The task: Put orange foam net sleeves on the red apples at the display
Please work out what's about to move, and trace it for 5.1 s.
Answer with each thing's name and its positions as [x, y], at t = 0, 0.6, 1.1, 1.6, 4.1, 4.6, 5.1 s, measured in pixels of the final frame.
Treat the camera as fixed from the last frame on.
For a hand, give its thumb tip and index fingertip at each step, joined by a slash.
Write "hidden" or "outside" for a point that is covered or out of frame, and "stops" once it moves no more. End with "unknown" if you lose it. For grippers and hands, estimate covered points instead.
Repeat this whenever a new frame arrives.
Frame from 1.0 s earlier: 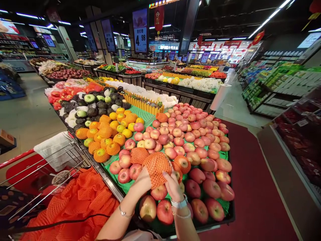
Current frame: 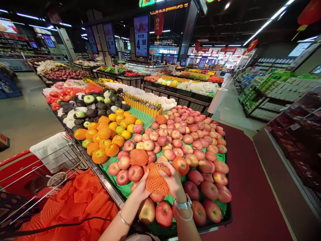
red-yellow apple: [158, 178] [154, 178] [152, 172] [149, 173] [162, 171] [157, 170] [149, 165]
orange foam net sleeve: [158, 179] [153, 180] [151, 173] [149, 174] [162, 172] [157, 170] [149, 165]
left hand: [150, 168]/[156, 169] [142, 162]/[154, 167] [141, 163]/[149, 163] [142, 166]/[144, 161] [144, 165]/[154, 157] [162, 179]/[145, 156] [156, 175]/[151, 157]
right hand: [160, 169]/[158, 162] [162, 168]/[162, 167] [165, 159]/[163, 154] [150, 177]/[155, 160] [163, 175]/[171, 164] [162, 175]/[168, 162] [159, 173]/[156, 162]

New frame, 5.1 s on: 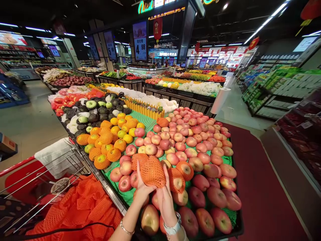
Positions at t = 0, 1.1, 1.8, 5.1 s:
red-yellow apple: [151, 171] [156, 178] [152, 180] [161, 177]
orange foam net sleeve: [151, 171] [156, 178] [151, 180] [161, 177]
left hand: [159, 182]/[154, 162] [148, 174]/[150, 161] [149, 172]/[151, 170] [160, 177]/[155, 163]
right hand: [162, 180]/[159, 168] [154, 183]/[161, 164] [146, 193]/[150, 162] unknown

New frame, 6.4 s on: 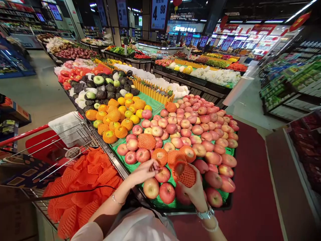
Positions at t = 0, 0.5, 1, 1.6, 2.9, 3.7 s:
red-yellow apple: [185, 173] [176, 188] [154, 188] [152, 187] [153, 191] [153, 191]
orange foam net sleeve: [186, 175] [177, 190] [153, 188] [152, 186] [153, 191] [153, 191]
red-yellow apple: [151, 187] [152, 188] [148, 175] [142, 158] hidden hidden
left hand: [157, 173]/[160, 169] [151, 202]/[161, 178] unknown
right hand: [177, 178]/[187, 164] [172, 195]/[182, 181] [149, 193]/[158, 180] [147, 196]/[147, 179] [159, 183]/[157, 175] [160, 170]/[156, 166]

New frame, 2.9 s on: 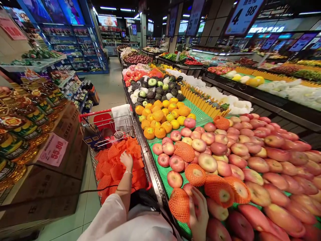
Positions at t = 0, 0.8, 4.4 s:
left hand: [133, 151]/[131, 149] [153, 135]/[153, 137] unknown
right hand: [191, 199]/[190, 190] [200, 187]/[196, 180] unknown

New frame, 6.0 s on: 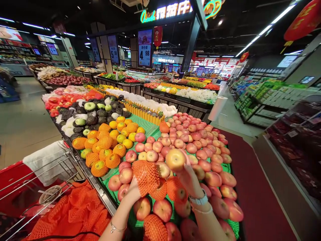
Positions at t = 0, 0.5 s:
red-yellow apple: [176, 160] [166, 174]
right hand: [183, 162]/[177, 150] [165, 180]/[170, 163]

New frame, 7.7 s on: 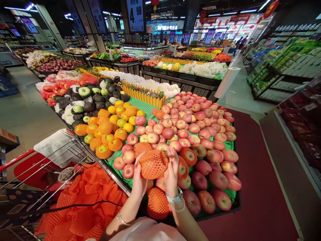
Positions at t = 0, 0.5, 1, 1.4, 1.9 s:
orange foam net sleeve: [153, 164] [158, 165] [163, 167] [158, 165] [151, 162]
red-yellow apple: [154, 164] [158, 165] [163, 168] [158, 166] [151, 162]
left hand: [140, 160]/[144, 153] [145, 165]/[152, 156] [161, 172]/[157, 152] [157, 172]/[149, 154] [156, 167]/[140, 151]
right hand: [170, 162]/[168, 151] [168, 160]/[165, 151] [174, 156]/[157, 153] [172, 157]/[174, 153] [165, 165]/[160, 166]

